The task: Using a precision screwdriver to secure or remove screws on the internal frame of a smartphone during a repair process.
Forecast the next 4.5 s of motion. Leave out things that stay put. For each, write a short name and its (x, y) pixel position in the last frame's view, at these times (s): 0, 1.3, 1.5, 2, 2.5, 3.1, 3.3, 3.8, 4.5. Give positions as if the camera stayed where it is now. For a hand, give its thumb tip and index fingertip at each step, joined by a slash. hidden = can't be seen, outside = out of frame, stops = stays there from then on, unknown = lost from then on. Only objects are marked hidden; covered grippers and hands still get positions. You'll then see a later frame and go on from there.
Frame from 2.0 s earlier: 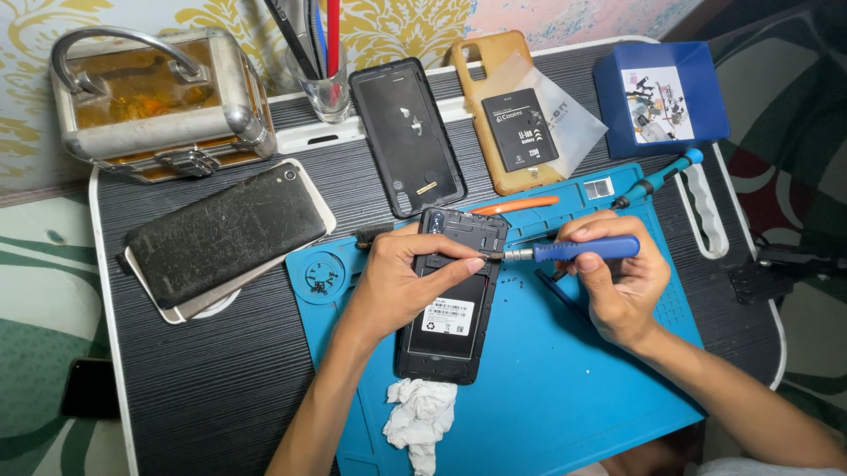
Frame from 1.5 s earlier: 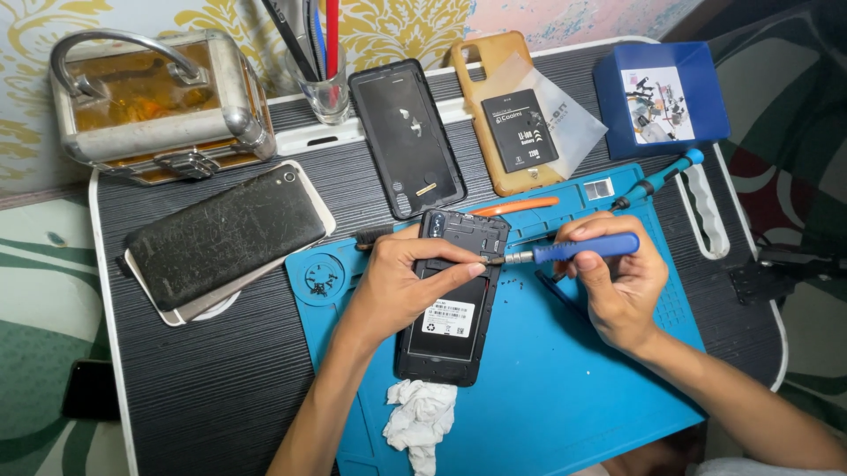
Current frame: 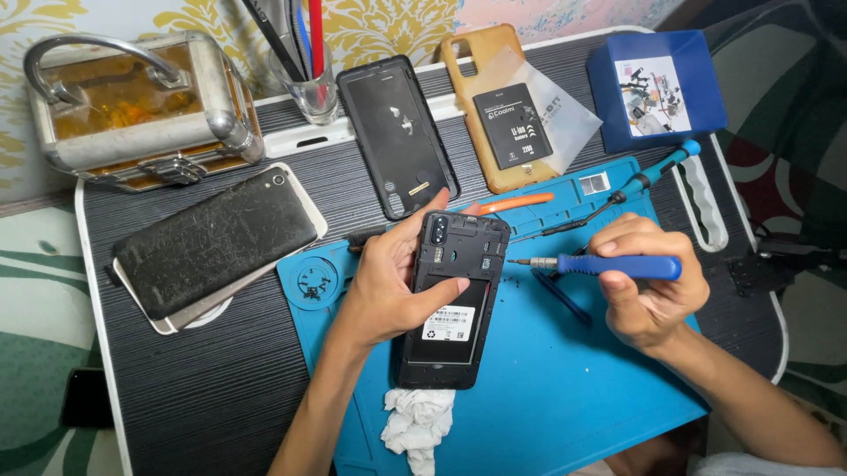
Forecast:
blue-handled precision screwdriver: (596, 264) (564, 260) (564, 252) (550, 276) (561, 270) (566, 256) (559, 264) (564, 267) (560, 271)
right hand: (610, 270)/(611, 251) (548, 284)/(573, 247) (573, 269)/(576, 240) (561, 292)/(562, 288) (559, 282)/(569, 272) (567, 262)/(570, 250) (567, 268)/(559, 249) (571, 264)/(577, 257) (555, 287)/(559, 267)

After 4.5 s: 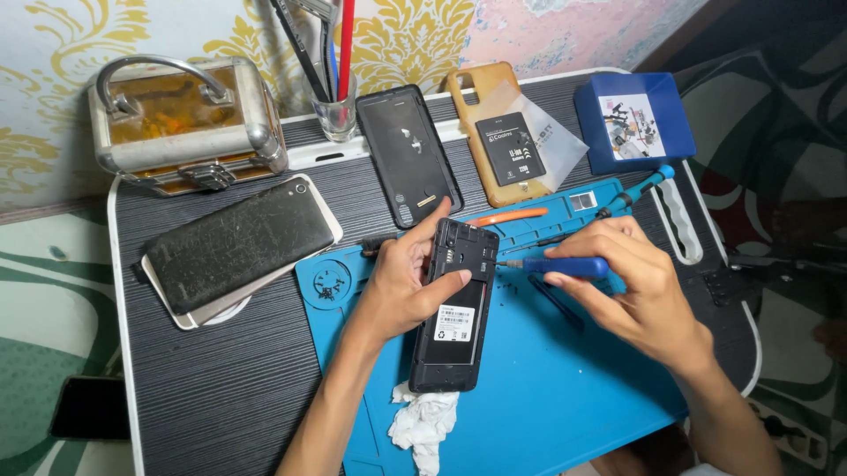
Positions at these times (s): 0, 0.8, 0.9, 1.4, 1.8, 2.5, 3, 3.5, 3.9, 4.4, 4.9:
right hand: (549, 280)/(552, 262) (547, 278)/(559, 256) (541, 268)/(567, 271) (557, 282)/(552, 260) (563, 260)/(565, 257) (549, 258)/(547, 261) (563, 276)/(554, 258) (555, 252)/(564, 258) (565, 273)/(558, 256) (542, 276)/(553, 265) (541, 259)/(562, 262)

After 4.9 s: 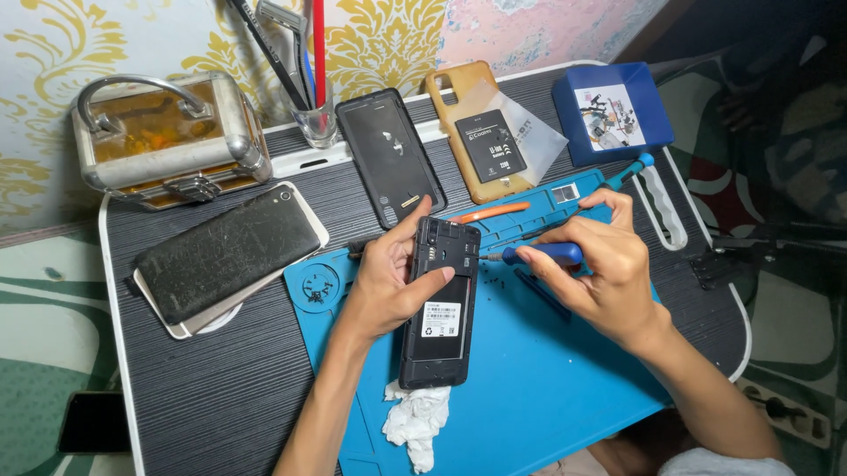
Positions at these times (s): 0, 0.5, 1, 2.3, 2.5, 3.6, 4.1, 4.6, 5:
blue-handled precision screwdriver: (531, 255) (528, 262) (528, 253) (533, 241) (536, 241) (534, 293) (532, 293) (536, 233) (525, 237)
left hand: (452, 270)/(427, 197) (449, 278)/(430, 204) (449, 277)/(431, 203) (445, 276)/(426, 202) (447, 278)/(428, 203) (450, 277)/(431, 201) (450, 279)/(431, 203) (450, 283)/(433, 205) (446, 289)/(435, 204)
right hand: (519, 252)/(541, 253) (532, 272)/(531, 257) (525, 258)/(528, 250) (529, 238)/(539, 236) (531, 239)/(542, 237) (523, 281)/(539, 292) (520, 282)/(538, 293) (559, 222)/(548, 222) (549, 214)/(533, 220)

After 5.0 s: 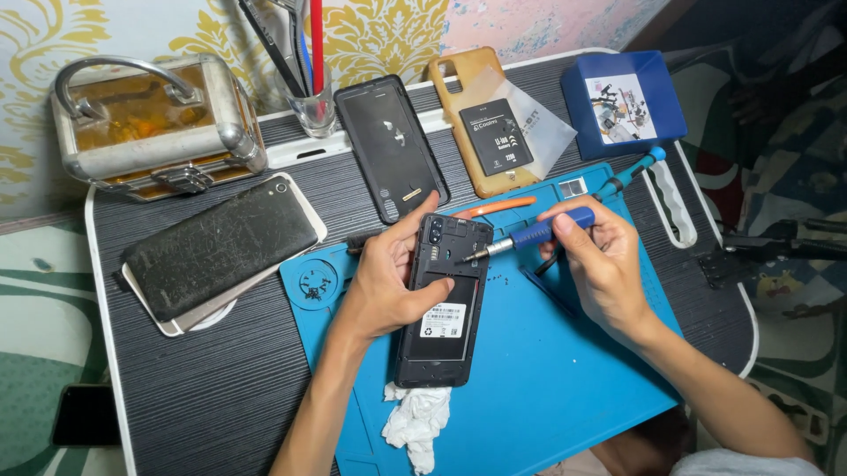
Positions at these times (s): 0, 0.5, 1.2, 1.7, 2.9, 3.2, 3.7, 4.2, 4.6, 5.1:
blue-handled precision screwdriver: (532, 234) (525, 243) (523, 242) (529, 248) (525, 289) (524, 279) (527, 288) (531, 293) (520, 284) (503, 283)
left hand: (449, 287)/(439, 199) (448, 287)/(437, 198) (447, 287)/(436, 199) (450, 285)/(438, 199) (454, 281)/(434, 198) stops
right hand: (557, 212)/(541, 216) (546, 222)/(531, 226) (540, 220)/(528, 224) (546, 236)/(539, 235) (539, 307)/(528, 294) (543, 294)/(532, 282) (519, 302)/(523, 293) (524, 303)/(529, 297) (524, 297)/(514, 287) (530, 288)/(513, 275)

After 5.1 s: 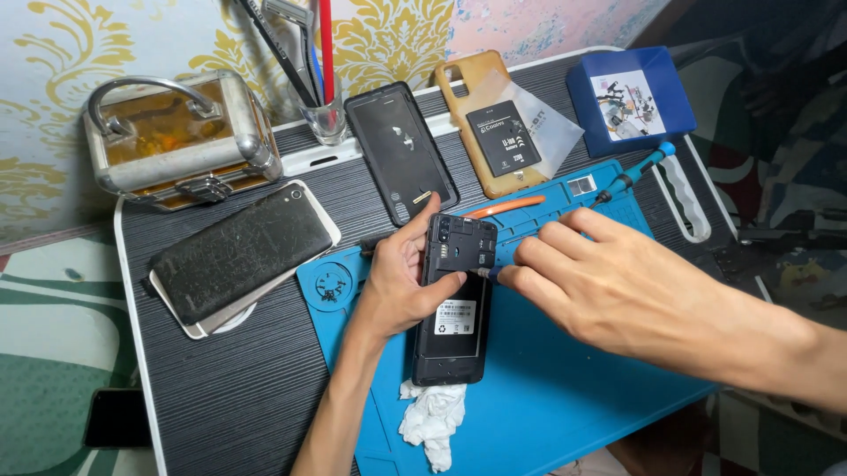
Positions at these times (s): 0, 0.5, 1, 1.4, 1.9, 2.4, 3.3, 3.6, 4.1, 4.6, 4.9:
right hand: (533, 279)/(515, 268) (528, 309)/(516, 258) (489, 285)/(556, 279) (517, 287)/(518, 272) (526, 280)/(539, 276) (526, 277)/(542, 284) (583, 237)/(553, 275) (511, 274)/(529, 266) (502, 284)/(559, 283) (523, 270)/(537, 275) (505, 282)/(512, 267)

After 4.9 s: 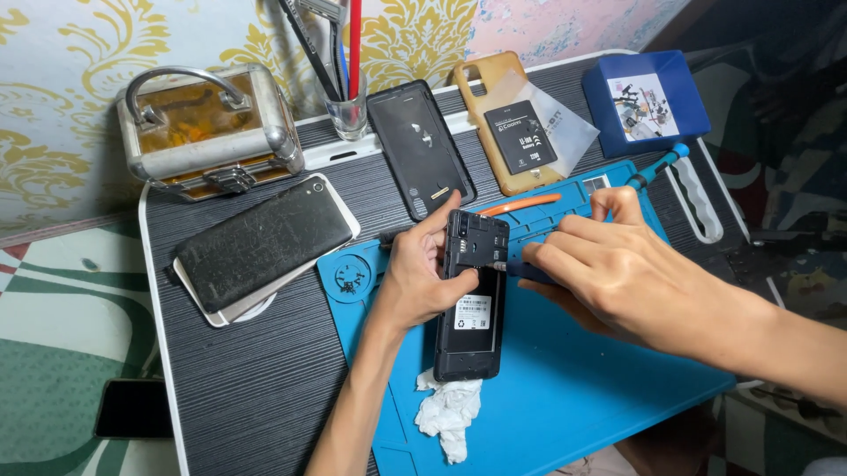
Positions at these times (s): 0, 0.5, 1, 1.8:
blue-handled precision screwdriver: (532, 271) (543, 268) (545, 265) (611, 283)
right hand: (525, 276)/(533, 262) (528, 280)/(542, 258) (531, 278)/(545, 254) (594, 283)/(616, 286)

